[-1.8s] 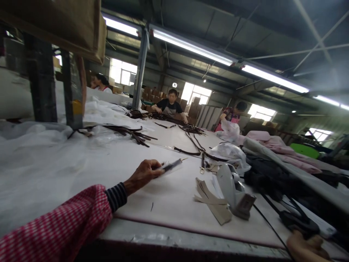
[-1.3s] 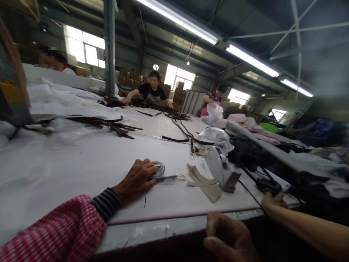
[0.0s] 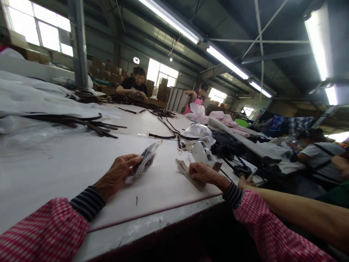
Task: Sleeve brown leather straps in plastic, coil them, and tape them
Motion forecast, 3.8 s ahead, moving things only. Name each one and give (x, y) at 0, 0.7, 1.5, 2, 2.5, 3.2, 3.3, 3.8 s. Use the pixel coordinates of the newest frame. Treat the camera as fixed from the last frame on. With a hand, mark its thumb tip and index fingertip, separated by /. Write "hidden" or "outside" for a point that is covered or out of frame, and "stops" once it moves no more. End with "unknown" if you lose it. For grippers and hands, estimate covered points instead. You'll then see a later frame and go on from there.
coiled strap in plastic sleeve: (146, 161) (145, 157) (146, 157) (150, 161) (147, 168) (145, 173) stops
beige paper strip: (187, 173) (162, 173) (148, 173) (150, 181) (147, 176) hidden hidden hidden
left hand: (145, 157)/(145, 162) (142, 154)/(145, 159) (145, 159)/(143, 163) (147, 163)/(144, 167) (146, 175)/(144, 178) (147, 167)/(144, 165) (146, 165)/(143, 161) (147, 176)/(147, 176)
right hand: (195, 176)/(191, 174) (159, 170)/(162, 172) (157, 173)/(153, 175) (155, 179)/(146, 180) (149, 177)/(149, 183) (147, 173)/(147, 170) (146, 173)/(148, 173) (148, 172)/(149, 174)

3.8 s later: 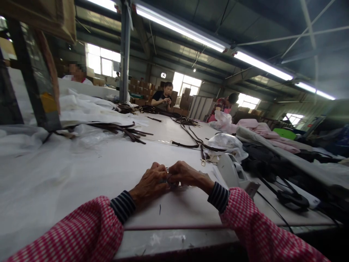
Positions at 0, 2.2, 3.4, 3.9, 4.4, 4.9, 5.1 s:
coiled strap in plastic sleeve: (170, 180) (167, 170) hidden (166, 162) (163, 161) (165, 163) (165, 163)
left hand: (170, 185)/(170, 185) (167, 172)/(165, 172) unknown
right hand: (171, 181)/(172, 183) (248, 172)/(245, 172) (257, 190)/(265, 196) (212, 183)/(218, 191) (164, 165)/(169, 171) (163, 166)/(170, 173) (163, 168)/(167, 172)

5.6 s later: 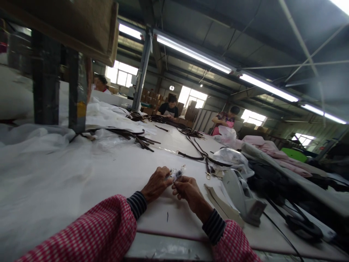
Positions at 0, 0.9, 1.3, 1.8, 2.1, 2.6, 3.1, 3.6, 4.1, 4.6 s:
left hand: (172, 178)/(169, 179) (172, 176)/(168, 179) (171, 172)/(167, 178) (174, 171)/(168, 178) (175, 178)/(170, 180) (176, 177)/(172, 178) (177, 180)/(170, 179) (162, 176)/(165, 174) unknown
right hand: (174, 183)/(176, 184) (171, 179)/(177, 177) (175, 175)/(182, 164) (175, 175)/(172, 167) (176, 176)/(173, 174) (176, 177)/(171, 173) (177, 177)/(173, 178) (177, 175)/(181, 162) (171, 185)/(169, 179) unknown

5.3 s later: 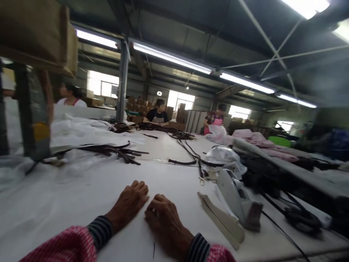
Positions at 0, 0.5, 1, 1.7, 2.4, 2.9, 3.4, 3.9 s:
brown leather strap with gold clasp: (188, 163) (183, 164) (179, 165) (131, 187) (105, 164) stops
left hand: (146, 194)/(146, 199) (145, 197)/(146, 199) (150, 199)/(146, 197) (104, 188)/(103, 189) (68, 190)/(70, 181) (68, 186)/(69, 177) (67, 188)/(69, 180) (68, 187)/(70, 180)
right hand: (148, 215)/(147, 217) (189, 167)/(185, 165) (181, 166)/(179, 167) (125, 191)/(134, 193) (60, 154)/(65, 149) (72, 158)/(74, 162) unknown

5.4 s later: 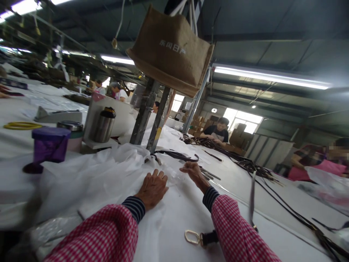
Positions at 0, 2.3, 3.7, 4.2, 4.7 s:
translucent plastic sleeve: (177, 175) (241, 259) outside hidden hidden
left hand: (164, 187)/(165, 183) (165, 185)/(165, 184) (291, 186)/(278, 165) unknown
right hand: (181, 167)/(185, 171) outside outside unknown

